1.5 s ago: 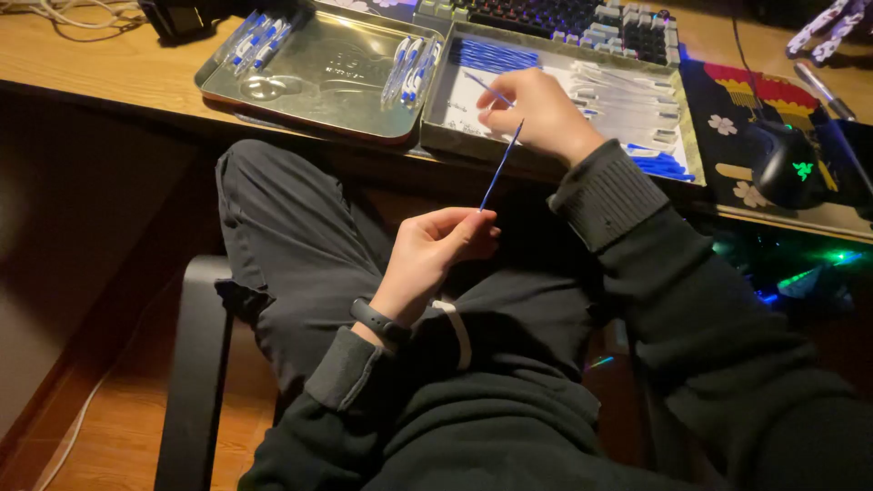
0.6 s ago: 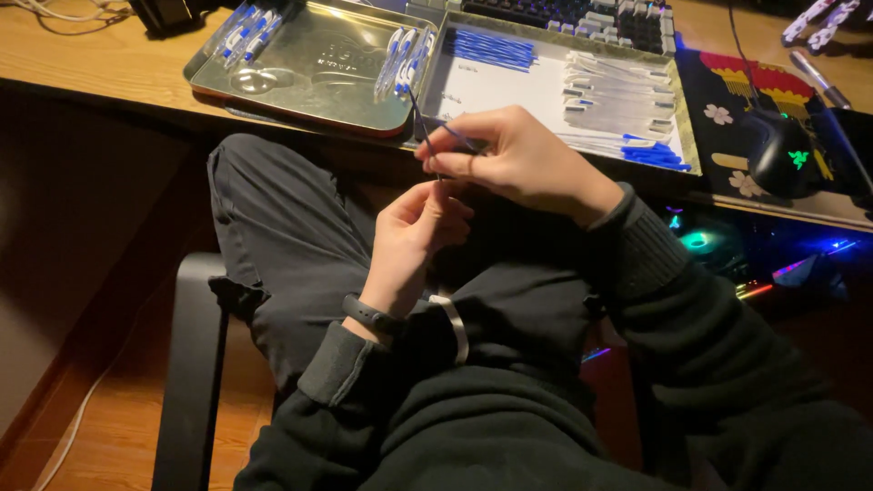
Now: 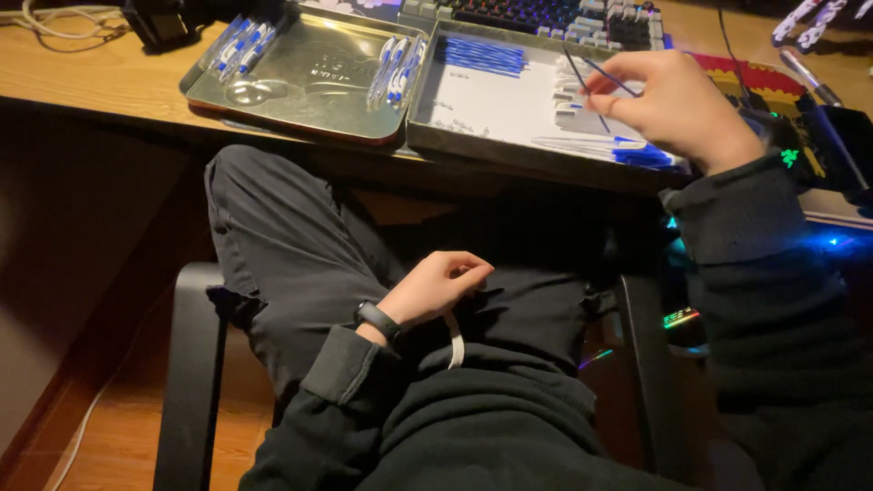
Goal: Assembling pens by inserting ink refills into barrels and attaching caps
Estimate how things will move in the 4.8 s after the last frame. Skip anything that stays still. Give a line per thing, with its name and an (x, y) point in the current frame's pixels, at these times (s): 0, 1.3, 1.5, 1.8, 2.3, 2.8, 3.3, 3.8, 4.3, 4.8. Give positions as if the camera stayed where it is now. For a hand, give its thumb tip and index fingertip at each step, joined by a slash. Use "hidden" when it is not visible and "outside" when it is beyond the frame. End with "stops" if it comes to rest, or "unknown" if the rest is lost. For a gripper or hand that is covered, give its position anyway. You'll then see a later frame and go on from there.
blue ink refill: (610, 78) (456, 64) (438, 63) (432, 73) (426, 69) (432, 70) (441, 64) (600, 75) (629, 89) (635, 96)
left hand: (488, 271)/(492, 281) (477, 274)/(478, 284) (476, 275)/(477, 286) (477, 276)/(480, 284) (475, 278)/(479, 287) (477, 278)/(480, 284) (479, 279)/(481, 287) (409, 135)/(436, 153) (318, 99)/(307, 121) (260, 78)/(246, 69)
right hand: (591, 100)/(588, 95) (446, 47)/(459, 50) (437, 84)/(449, 78) (432, 92)/(445, 107) (424, 77)/(460, 96) (428, 89)/(414, 107) (432, 76)/(421, 100) (590, 32)/(544, 49) (618, 67)/(611, 119) (627, 64)/(584, 84)

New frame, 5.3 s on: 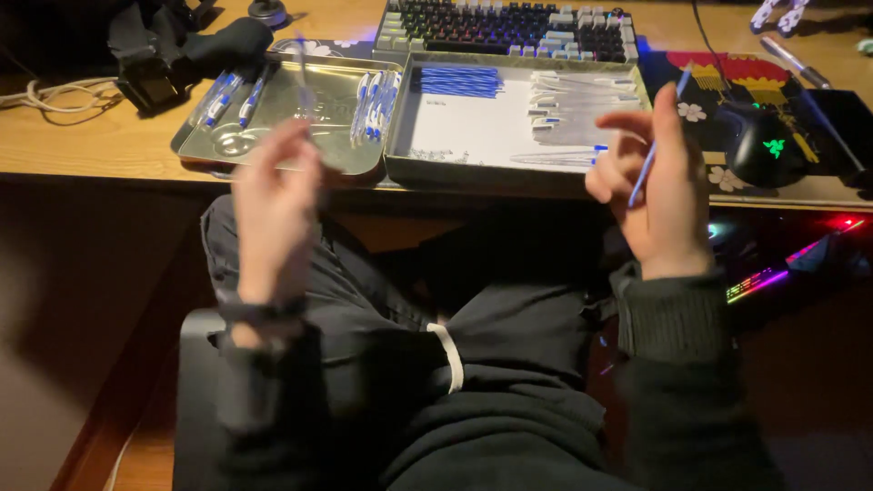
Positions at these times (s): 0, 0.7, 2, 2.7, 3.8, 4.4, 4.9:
blue ink refill: (657, 139) (691, 227) (672, 176) (496, 238) (483, 248) stops
clear pen barrel with white clip: (304, 93) (557, 352) (612, 398) (422, 220) (419, 232) (423, 234) (423, 240)
blue pen plunger cap: (300, 45) (593, 358) hidden (419, 181) (387, 193) stops
left hand: (316, 153)/(313, 125) (547, 367)/(518, 369) (571, 386)/(561, 381) (426, 224)/(427, 218) stops
right hand: (673, 92)/(599, 129) (682, 197)/(651, 243) (663, 149)/(620, 187) (458, 226)/(440, 225) (443, 236)/(426, 229) (442, 234)/(424, 230) (439, 239)/(420, 234)

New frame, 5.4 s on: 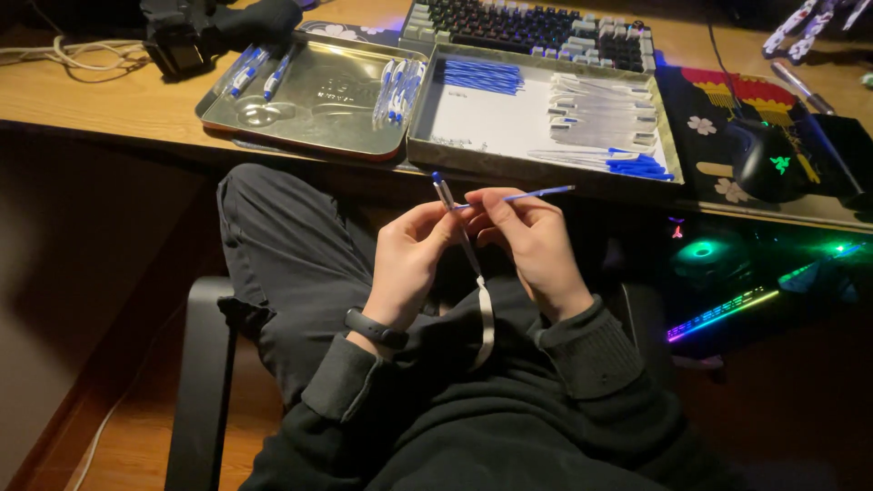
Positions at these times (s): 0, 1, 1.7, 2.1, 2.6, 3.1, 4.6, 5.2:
blue ink refill: (517, 196) (521, 195) (518, 196) (518, 196) (545, 180) (581, 162) (662, 145) (722, 140)
clear pen barrel with white clip: (457, 222) (471, 231) (469, 237) (469, 237) (484, 251) (476, 243) stops
blue pen plunger cap: (436, 177) hidden (484, 201) (483, 203) (500, 204) (531, 189) (623, 166) hidden
left hand: (461, 208)/(460, 199) (483, 240)/(473, 228) (484, 244)/(470, 238) (482, 244)/(470, 237) (489, 259)/(492, 248) (481, 253)/(485, 227) (479, 254)/(486, 236) (487, 244)/(485, 249)
right hand: (487, 197)/(471, 199) (479, 202)/(478, 194) (476, 207)/(477, 198) (477, 208)/(479, 201) (507, 188)/(503, 186) (537, 173)/(533, 171) (642, 168)/(631, 162) (691, 137)/(676, 137)

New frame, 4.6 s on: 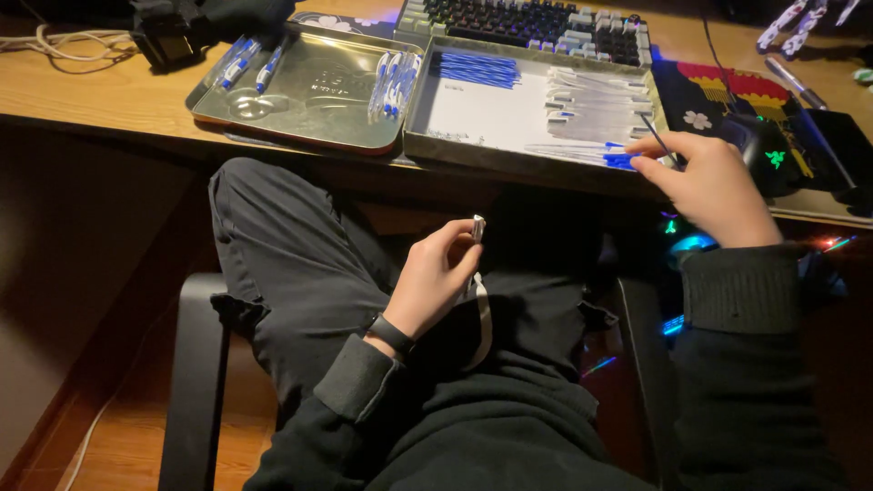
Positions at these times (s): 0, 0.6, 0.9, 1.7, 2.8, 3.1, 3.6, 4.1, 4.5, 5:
blue ink refill: (660, 140) (721, 135) (530, 229) (559, 127) (676, 23) (649, 46) (619, 72) (526, 114) (509, 89) (471, 102)
clear pen barrel with white clip: (476, 237) (477, 239) (487, 245) (513, 144) (635, 40) (624, 58) (588, 79) hidden hidden hidden
blue ink refill: hidden hidden hidden (484, 215) (482, 181) (483, 183) (482, 182) (481, 179) (483, 183) (494, 188)
left hand: (477, 250)/(484, 232) (485, 240)/(483, 245) (474, 225)/(468, 193) (478, 230)/(489, 229) (467, 232)/(482, 230) (466, 232)/(483, 231) (464, 233)/(482, 232) (466, 230)/(482, 228) (465, 233)/(482, 233) (469, 235)/(484, 235)
right hand: (640, 163)/(629, 157) (690, 132)/(675, 132) (522, 253)/(508, 244) (512, 155)/(510, 143) (624, 36)/(625, 30) (623, 77)/(625, 73) (607, 92)/(607, 93) (513, 135)/(494, 136) (496, 91)/(488, 107) (474, 125)/(470, 126)

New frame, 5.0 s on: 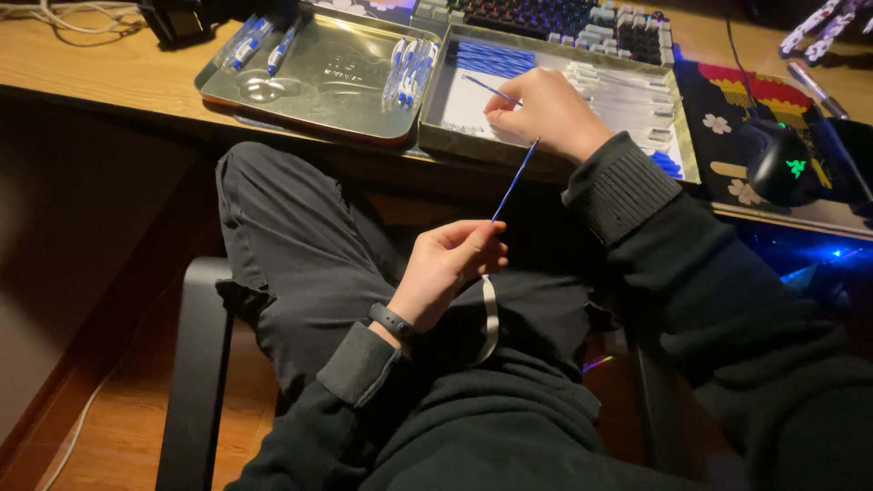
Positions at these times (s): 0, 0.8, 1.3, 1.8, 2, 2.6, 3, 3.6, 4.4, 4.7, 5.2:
blue ink refill: (494, 91) (479, 96) (483, 90) (486, 87) (486, 86) (476, 68) (476, 70) (529, 14) (606, 16) (623, 12) outside
blue ink refill: (514, 181) (438, 149) (486, 104) (488, 82) (486, 78) hidden hidden (495, 78) stops
left hand: (487, 228)/(502, 230) (442, 200)/(462, 194) (464, 209)/(486, 215) (517, 282)/(514, 301) (515, 282)/(514, 297) (508, 268)/(513, 285) (507, 273)/(510, 288) (593, 352)/(580, 355) (592, 342)/(585, 347) (596, 342)/(584, 350) (607, 362)/(586, 351)
right hand: (496, 115)/(491, 116) (458, 120)/(437, 126) (474, 77)/(464, 70) (518, 90)/(512, 92) (511, 89)/(507, 93) (496, 69)/(497, 73) (491, 67)/(496, 69) (517, 31)/(539, 55) (597, 25)/(586, 54) (608, 24)/(597, 52) (618, 17)/(599, 46)

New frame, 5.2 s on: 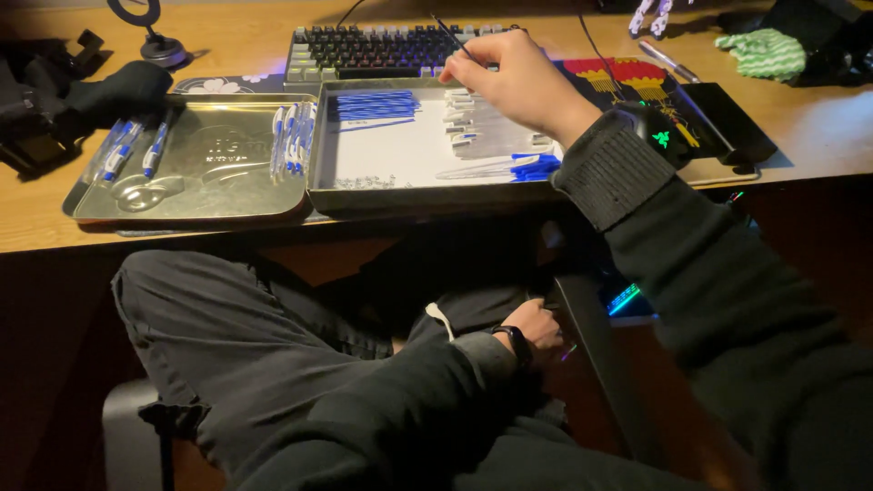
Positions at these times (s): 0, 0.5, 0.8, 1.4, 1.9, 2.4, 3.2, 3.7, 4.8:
blue ink refill: (456, 41) (444, 35) (458, 86) (487, 185) (473, 193) (477, 194) (462, 203) (453, 188) (454, 211)
clear pen with white clip and blue plunger: hidden hidden hidden hidden hidden hidden (396, 225) (423, 253) (397, 258)
left hand: (566, 355)/(545, 350) (559, 345)/(551, 343) (567, 349)/(545, 357) (197, 168)/(175, 167) (232, 152)/(214, 147) (282, 148)/(265, 155) (390, 274)/(384, 254) (421, 289)/(419, 254) (413, 271)/(402, 262)
right hand: (450, 59)/(446, 86) (437, 60)/(432, 87) (442, 43)/(422, 79) (477, 163)/(442, 194) (456, 177)/(429, 206) (460, 179)/(435, 206) (450, 193)/(420, 213) (442, 194)/(416, 194) (440, 196)/(417, 205)

